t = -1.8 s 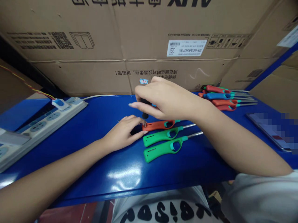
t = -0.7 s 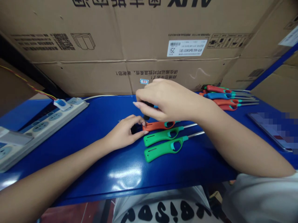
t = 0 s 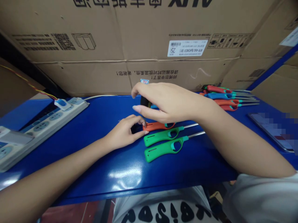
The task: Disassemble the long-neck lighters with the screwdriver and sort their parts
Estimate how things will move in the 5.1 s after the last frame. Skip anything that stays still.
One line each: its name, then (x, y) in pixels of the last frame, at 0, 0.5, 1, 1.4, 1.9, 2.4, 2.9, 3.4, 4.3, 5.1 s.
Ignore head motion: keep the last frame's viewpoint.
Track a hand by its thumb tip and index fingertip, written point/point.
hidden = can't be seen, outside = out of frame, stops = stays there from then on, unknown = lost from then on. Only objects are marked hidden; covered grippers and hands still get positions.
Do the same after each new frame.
black and yellow screwdriver: (145, 107) (145, 108) (147, 108) (146, 107) (150, 107) (171, 81) (167, 93) (169, 101) (154, 102) (150, 99)
blue long-neck lighter: (155, 107) (155, 107) (155, 107) (155, 107) (155, 107) (155, 107) (155, 107) (175, 115) (172, 114) (160, 115)
left hand: (149, 131)/(145, 128) (149, 132)/(146, 128) (148, 132)/(146, 128) (148, 131)/(146, 128) (148, 131)/(145, 128) (147, 128)/(147, 128) (148, 128)/(145, 130) (141, 118)/(136, 125) (125, 112)/(121, 118) (155, 121)/(154, 115)
right hand: (138, 106)/(137, 101) (139, 108)/(139, 103) (142, 106)/(137, 102) (139, 107)/(139, 102) (147, 106)/(139, 101) (165, 78)/(166, 78) (163, 91)/(165, 90) (163, 97)/(167, 98) (149, 95)/(147, 94) (146, 94)/(143, 90)

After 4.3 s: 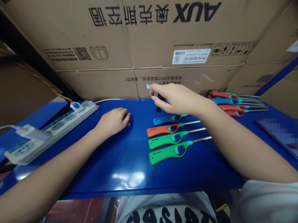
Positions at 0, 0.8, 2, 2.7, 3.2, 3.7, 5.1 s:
black and yellow screwdriver: (159, 107) (155, 104) (141, 107) (143, 109) (139, 108) (140, 106) (141, 106)
blue long-neck lighter: (176, 118) (164, 118) (160, 121) (162, 120) (160, 123) stops
left hand: (131, 115)/(127, 120) (159, 124)/(158, 119) (144, 127)/(149, 120) (145, 127)/(148, 121) stops
right hand: (154, 100)/(152, 99) (151, 99)/(148, 95) (136, 102)/(134, 98) (134, 101)/(139, 101) (135, 102)/(135, 99) (132, 105)/(134, 100) (135, 103)/(135, 99)

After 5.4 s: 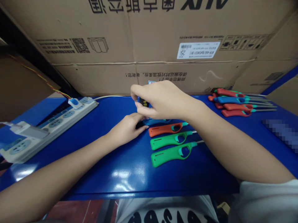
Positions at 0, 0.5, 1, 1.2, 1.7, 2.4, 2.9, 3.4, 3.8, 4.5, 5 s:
black and yellow screwdriver: (144, 104) (146, 103) (144, 103) (143, 103) (143, 103) (145, 103) (145, 103) (146, 103) (147, 103) (144, 105) (201, 85)
blue long-neck lighter: (164, 121) (166, 119) (166, 119) (165, 121) (167, 119) (167, 119) (167, 120) (167, 120) (168, 119) (153, 123) (168, 118)
right hand: (137, 103)/(137, 97) (136, 102)/(139, 96) (137, 103)/(137, 94) (137, 103)/(136, 95) (137, 101)/(137, 94) (138, 103)/(137, 94) (139, 102)/(137, 94) (139, 103)/(138, 96) (140, 103)/(138, 96) (138, 106)/(135, 100) (198, 82)/(196, 84)

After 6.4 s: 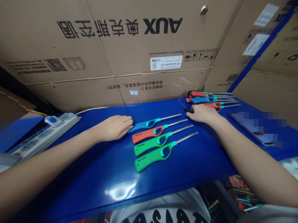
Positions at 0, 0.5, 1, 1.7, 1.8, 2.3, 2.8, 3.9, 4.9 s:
green long-neck lighter: (165, 151) (165, 151) (165, 151) (165, 151) (165, 151) (165, 151) (157, 140) (154, 160) (149, 158)
left hand: (133, 127)/(128, 131) (130, 128)/(127, 131) (124, 117)/(118, 123) (113, 126)/(105, 131) (113, 127)/(106, 132) (153, 166)/(146, 127) (145, 140)/(145, 122) (150, 171)/(147, 167) (150, 171)/(150, 173)
right hand: (187, 113)/(192, 114) (177, 112)/(177, 111) (167, 123)/(165, 122) (167, 125)/(166, 123) (168, 125)/(166, 123) (167, 151)/(153, 123) (159, 134)/(155, 121) (155, 163)/(160, 161) (156, 161)/(161, 161)

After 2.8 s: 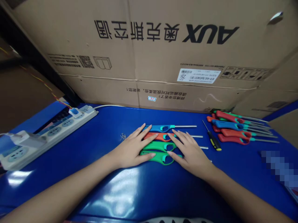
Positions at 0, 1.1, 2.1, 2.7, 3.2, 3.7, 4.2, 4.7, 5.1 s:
green long-neck lighter: (167, 159) (159, 184) (155, 186) (161, 199) (163, 204) outside (164, 189) (169, 179) (170, 186)
left hand: (154, 157)/(157, 135) (153, 194)/(151, 187) (154, 198)/(153, 199) (154, 205)/(152, 212) (157, 208)/(152, 211) outside (153, 188)/(156, 178) (156, 170)/(163, 157) (165, 164)/(163, 154)
right hand: (170, 153)/(168, 136) (160, 189)/(165, 186) (162, 188)/(166, 187) (164, 208)/(169, 197) (167, 209)/(173, 200) outside/(177, 219) (189, 181)/(198, 186) (179, 149)/(180, 144) (175, 157)/(175, 154)

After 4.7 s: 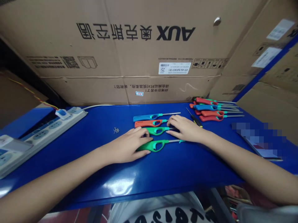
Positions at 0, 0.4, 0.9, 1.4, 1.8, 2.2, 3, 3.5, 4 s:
orange-red long-neck lighter: (156, 123) (156, 123) (156, 123) (156, 123) (156, 123) (156, 123) (152, 150) (151, 126) (152, 126)
blue long-neck lighter: (154, 116) (154, 116) (154, 116) (154, 116) (154, 116) (154, 116) (154, 116) (156, 115) (160, 146)
green long-neck lighter: (159, 131) (156, 134) (157, 180) (152, 145) (151, 135) stops
left hand: (149, 150)/(155, 140) (155, 141)/(154, 136) (150, 192)/(149, 192) (151, 156)/(146, 157) (151, 138)/(153, 135) (153, 132)/(152, 124) (153, 161)/(145, 157) (157, 126)/(154, 122) (157, 156)/(151, 153)
right hand: (168, 131)/(169, 128) (164, 135)/(164, 134) (180, 183)/(186, 181) (177, 145)/(180, 148) (165, 124)/(164, 120) (159, 127)/(158, 123) (174, 147)/(179, 148) (160, 116)/(160, 115) (165, 154)/(172, 151)

